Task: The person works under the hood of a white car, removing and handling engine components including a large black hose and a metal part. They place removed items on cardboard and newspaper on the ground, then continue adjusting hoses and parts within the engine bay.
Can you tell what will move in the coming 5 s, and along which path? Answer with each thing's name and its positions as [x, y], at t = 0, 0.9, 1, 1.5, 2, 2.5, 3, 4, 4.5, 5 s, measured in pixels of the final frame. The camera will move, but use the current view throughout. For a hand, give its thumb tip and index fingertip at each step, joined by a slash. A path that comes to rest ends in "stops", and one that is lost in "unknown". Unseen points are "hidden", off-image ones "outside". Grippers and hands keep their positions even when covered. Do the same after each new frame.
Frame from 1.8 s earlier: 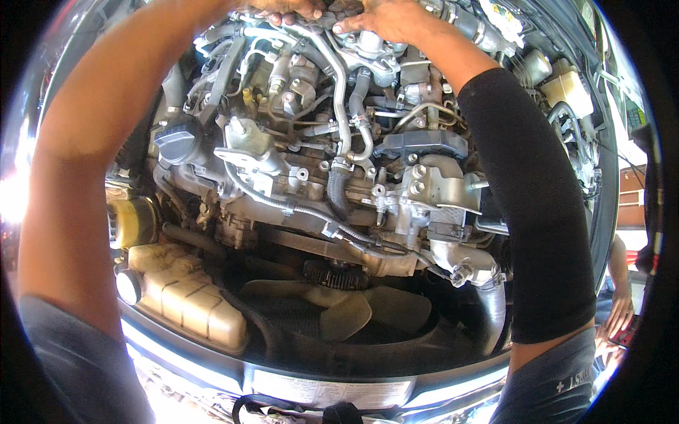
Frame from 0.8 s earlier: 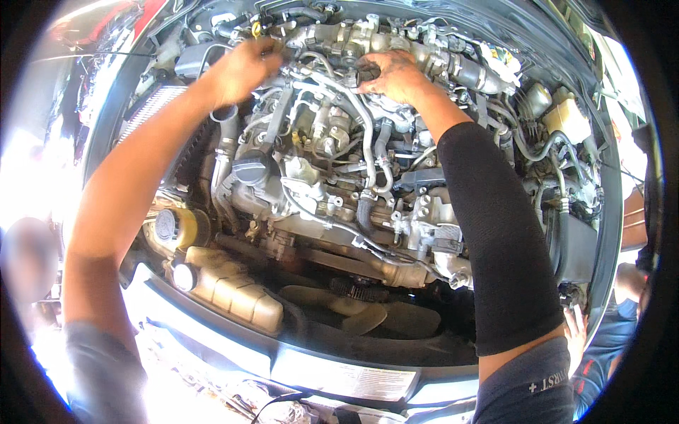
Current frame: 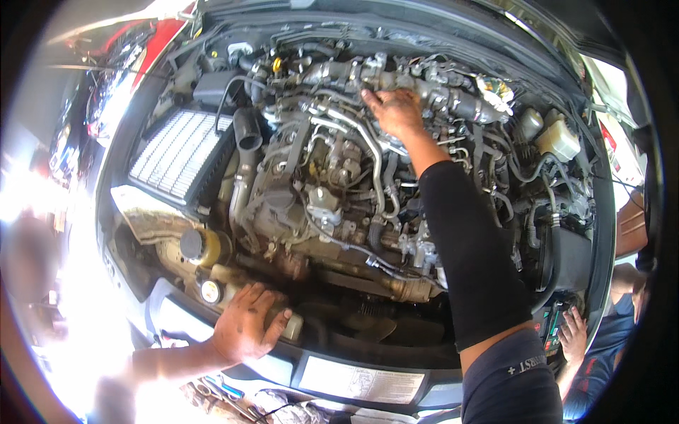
left hand: [285, 316]/[280, 301] [275, 309]/[272, 302] [274, 309]/[271, 302] [278, 305]/[273, 302] [280, 303]/[275, 300] [279, 299]/[274, 296] [278, 298]/[274, 290] [278, 304]/[276, 298] stops
right hand: [362, 92]/[377, 102] [358, 81]/[368, 101] [357, 84]/[367, 97] [360, 118]/[364, 104] [403, 202]/[408, 181] [424, 199]/[440, 188] [433, 191]/[443, 189] [434, 202]/[444, 191] stops

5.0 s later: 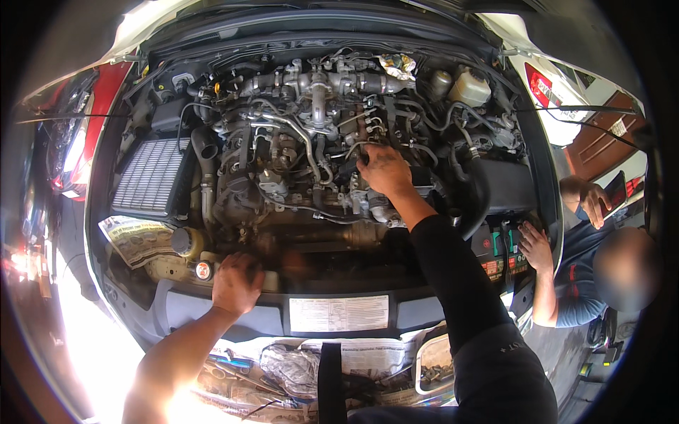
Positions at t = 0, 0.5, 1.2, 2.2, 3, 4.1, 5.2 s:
right hand: [358, 162]/[369, 156] [356, 161]/[366, 154] [359, 162]/[367, 149] [267, 131]/[280, 115] [266, 122]/[280, 106] [244, 110]/[257, 103] [243, 139]/[223, 111]

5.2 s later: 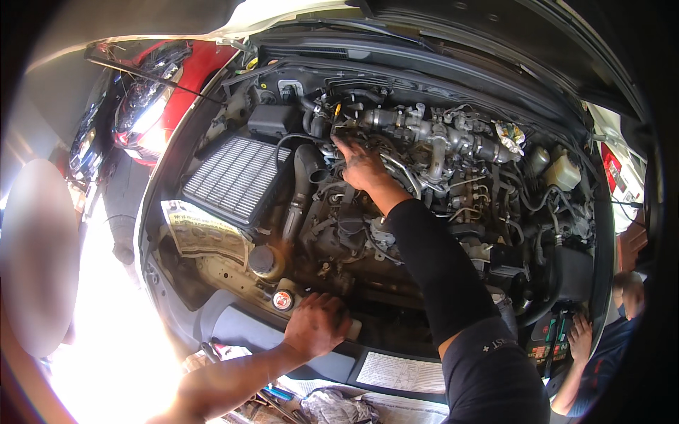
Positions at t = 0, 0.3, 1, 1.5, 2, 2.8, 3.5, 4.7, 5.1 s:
foil-lined round bowl: [337, 409] [337, 409] [337, 409] [337, 409] [337, 409] [337, 409] [337, 409] [342, 401] [347, 395]
left hand: [346, 316]/[342, 310] [346, 317]/[341, 311] [349, 312]/[343, 302] [348, 308]/[339, 292] [347, 299]/[338, 286] [343, 290]/[329, 274] [332, 287]/[323, 270] [316, 421]/[312, 408] [345, 423]/[345, 415]
right hand: [351, 170]/[336, 135] [352, 172]/[337, 134] [398, 306]/[401, 278] [398, 363]/[406, 334] [399, 375]/[399, 361] outside outside outside outside

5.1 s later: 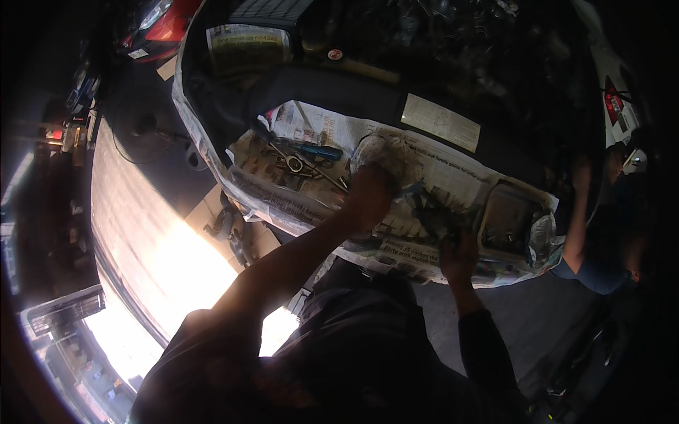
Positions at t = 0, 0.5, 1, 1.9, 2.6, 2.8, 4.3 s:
foil-lined round bowl: [388, 161] [234, 80] [352, 162] [352, 162] [352, 162] [352, 162] [360, 143]
left hand: [389, 193]/[388, 182] [269, 114]/[261, 91] [421, 290]/[421, 279] [302, 260]/[303, 257] [259, 284]/[259, 284] [277, 280]/[275, 278] [306, 309]/[306, 312]
right hand: [446, 240]/[455, 227] [446, 238]/[455, 222] [450, 236]/[457, 217] [495, 234]/[507, 225] [535, 231]/[538, 230] [552, 223]/[557, 217] [378, 146]/[379, 144]

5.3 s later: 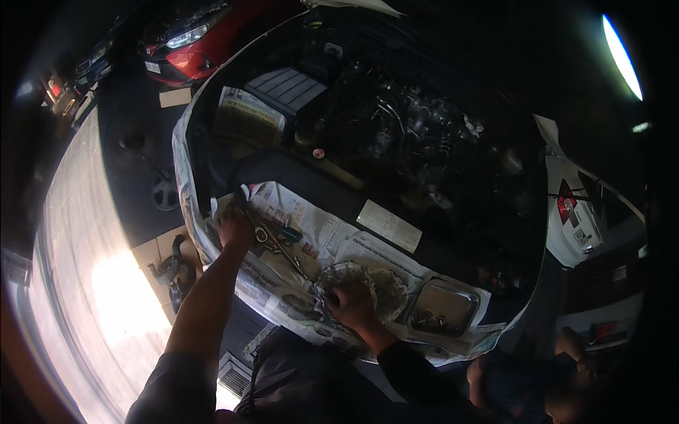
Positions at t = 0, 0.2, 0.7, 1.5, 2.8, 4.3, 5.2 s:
small silver wrench: hidden hidden hidden hidden [388, 74] [376, 77] [373, 78]
left hand: [247, 218]/[241, 210] [244, 226]/[243, 225] [297, 191]/[292, 185] [317, 166]/[311, 147] stops
right hand: [326, 298]/[335, 295] [325, 299]/[333, 292] [327, 208]/[331, 205] [384, 88]/[389, 91] [384, 79]/[391, 76] [381, 82]/[382, 77] [379, 81]/[380, 76]

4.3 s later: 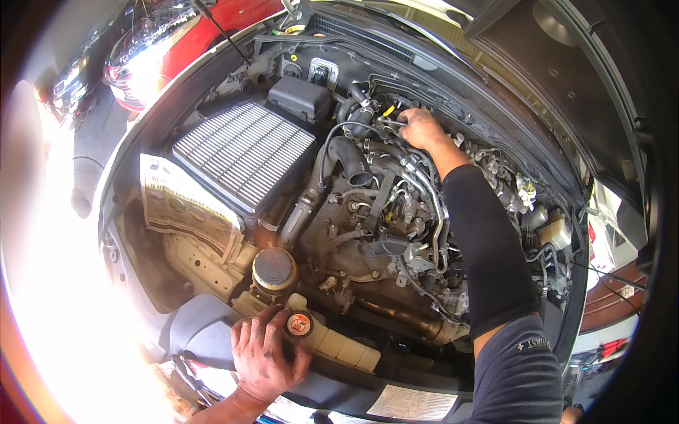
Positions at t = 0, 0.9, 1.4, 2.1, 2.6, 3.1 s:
small silver wrench: [395, 122] [389, 123] [396, 120] [391, 117] [384, 116] [382, 115]

